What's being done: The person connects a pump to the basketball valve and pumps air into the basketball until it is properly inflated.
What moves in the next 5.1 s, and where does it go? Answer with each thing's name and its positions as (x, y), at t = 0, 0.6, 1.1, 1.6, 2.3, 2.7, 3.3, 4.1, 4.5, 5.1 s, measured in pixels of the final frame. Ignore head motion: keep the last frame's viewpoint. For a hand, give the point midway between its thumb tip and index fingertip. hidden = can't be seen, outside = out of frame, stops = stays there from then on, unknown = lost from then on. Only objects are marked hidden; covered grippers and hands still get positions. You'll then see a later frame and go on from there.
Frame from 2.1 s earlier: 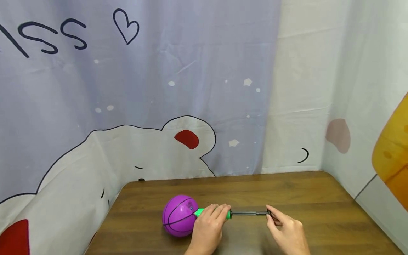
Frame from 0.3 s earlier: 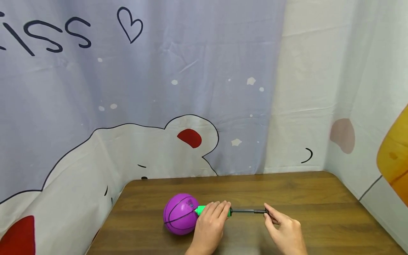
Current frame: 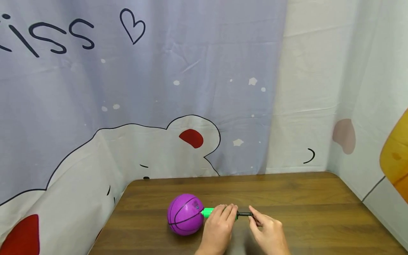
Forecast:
right hand: (248, 210) (268, 208) (263, 210) (243, 215) (244, 216) (258, 210) (254, 211) (266, 211) (261, 212) (250, 214)

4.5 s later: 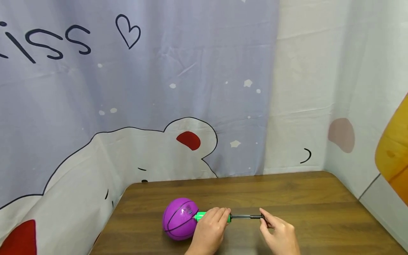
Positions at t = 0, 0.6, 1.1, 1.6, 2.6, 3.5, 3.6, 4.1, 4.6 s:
right hand: (258, 212) (247, 215) (264, 210) (248, 213) (262, 211) (247, 214) (252, 212) (261, 210) (248, 211)

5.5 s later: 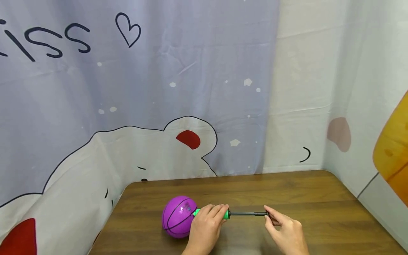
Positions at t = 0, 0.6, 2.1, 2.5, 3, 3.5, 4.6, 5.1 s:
green hand pump with black plunger: (215, 214) (222, 217) (221, 217) (216, 213) (216, 213) (219, 214) (214, 214) (222, 219)
left hand: (225, 211) (232, 213) (232, 212) (225, 210) (225, 209) (231, 211) (224, 211) (235, 218)
right hand: (262, 210) (242, 213) (241, 212) (255, 208) (261, 208) (247, 210) (257, 210) (243, 216)

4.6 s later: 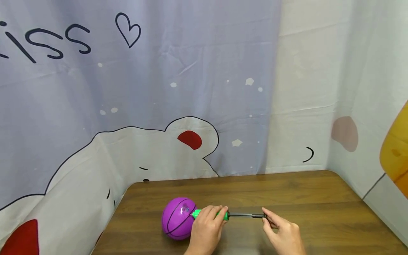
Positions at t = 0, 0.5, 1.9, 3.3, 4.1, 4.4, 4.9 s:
green hand pump with black plunger: (215, 215) (224, 221) stops
left hand: (226, 213) (237, 220) (235, 219) (229, 221) (205, 208) (199, 206) (199, 205)
right hand: (260, 212) (245, 218) (243, 217) (242, 222) (244, 221) stops

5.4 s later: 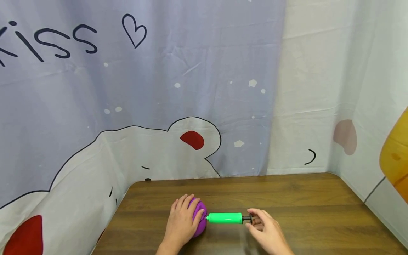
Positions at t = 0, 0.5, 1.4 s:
right hand: (243, 216) (232, 215) (221, 212)

